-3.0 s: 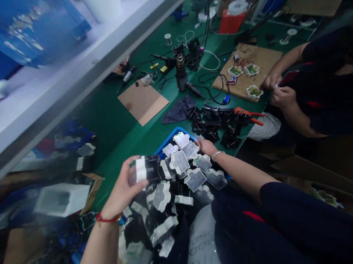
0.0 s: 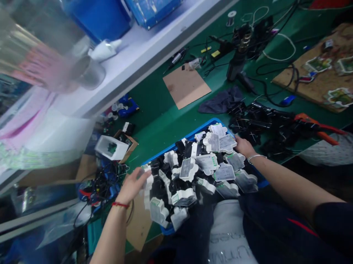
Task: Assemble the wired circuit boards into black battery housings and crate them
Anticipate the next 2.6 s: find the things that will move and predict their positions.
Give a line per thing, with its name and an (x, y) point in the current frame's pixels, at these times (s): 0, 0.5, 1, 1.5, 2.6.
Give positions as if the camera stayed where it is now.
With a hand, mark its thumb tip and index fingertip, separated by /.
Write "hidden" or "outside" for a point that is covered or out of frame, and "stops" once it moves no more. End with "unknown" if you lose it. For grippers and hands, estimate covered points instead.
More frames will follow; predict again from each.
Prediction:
black battery housing with white lid: (148, 172) (158, 178) hidden hidden hidden
black battery housing with white lid: (128, 128) (128, 128) (128, 128) (129, 125) (162, 158)
left hand: (150, 170)/(148, 173) (161, 186)/(154, 174) (144, 159)/(142, 155) (134, 128)/(126, 123) (164, 165)/(163, 152)

